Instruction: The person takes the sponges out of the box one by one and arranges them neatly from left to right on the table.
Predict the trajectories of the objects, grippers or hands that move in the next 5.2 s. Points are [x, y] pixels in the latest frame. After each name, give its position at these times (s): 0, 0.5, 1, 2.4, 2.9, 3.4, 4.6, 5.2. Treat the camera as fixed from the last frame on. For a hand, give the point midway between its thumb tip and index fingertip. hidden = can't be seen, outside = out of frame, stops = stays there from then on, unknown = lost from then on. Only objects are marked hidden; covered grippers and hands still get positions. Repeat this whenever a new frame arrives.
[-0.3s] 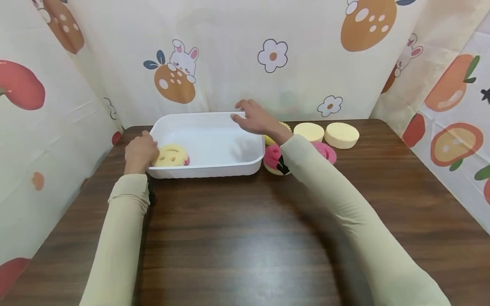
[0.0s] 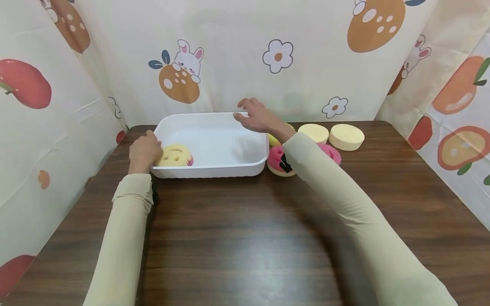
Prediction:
right hand: [236, 110] [230, 106] [222, 108] [213, 117] [207, 114] [199, 119] [190, 129] [188, 133]

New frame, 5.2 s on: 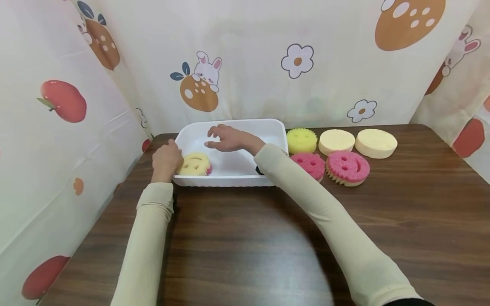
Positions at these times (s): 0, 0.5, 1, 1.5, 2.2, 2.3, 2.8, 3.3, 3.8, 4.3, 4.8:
right hand: [206, 141] [203, 143] [205, 146] [201, 148] [194, 153] [194, 154] [194, 158] [195, 160] stops

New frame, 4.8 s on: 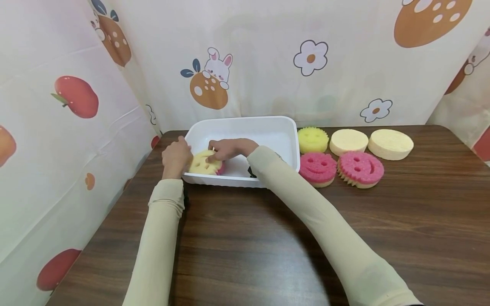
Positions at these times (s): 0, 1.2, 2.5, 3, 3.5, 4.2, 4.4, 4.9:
yellow and pink smiley sponge: [206, 164] [208, 164] [217, 153] [226, 145] [234, 143] [240, 139] [245, 137] [257, 135]
right hand: [207, 157] [212, 155] [221, 140] [230, 131] [238, 130] [245, 126] [250, 124] [263, 122]

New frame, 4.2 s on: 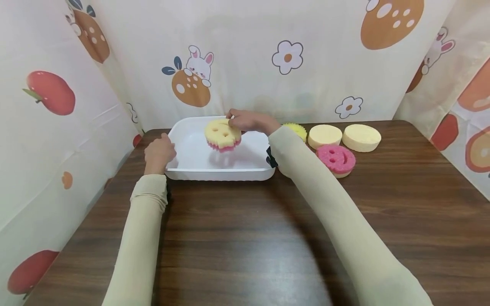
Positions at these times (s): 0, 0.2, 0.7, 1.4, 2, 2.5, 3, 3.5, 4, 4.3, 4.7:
yellow and pink smiley sponge: [223, 135] [227, 133] [239, 131] [250, 130] [256, 133] [267, 129] [281, 131] [300, 131] [320, 133] [327, 135] [338, 137]
right hand: [228, 123] [232, 121] [245, 119] [256, 118] [263, 119] [277, 117] [291, 117] [313, 118] [335, 119] [342, 121] [354, 125]

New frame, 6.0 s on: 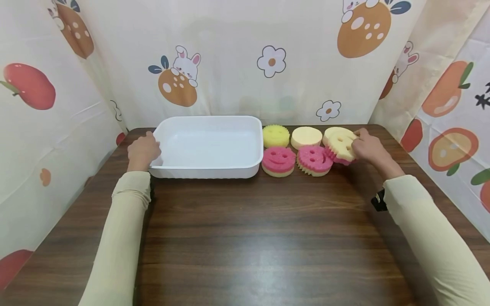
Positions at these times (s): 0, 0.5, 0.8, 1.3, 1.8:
yellow and pink smiley sponge: [342, 147] [347, 149] [349, 150] [352, 157] [351, 161]
right hand: [358, 136] [364, 139] [365, 140] [366, 146] [364, 149]

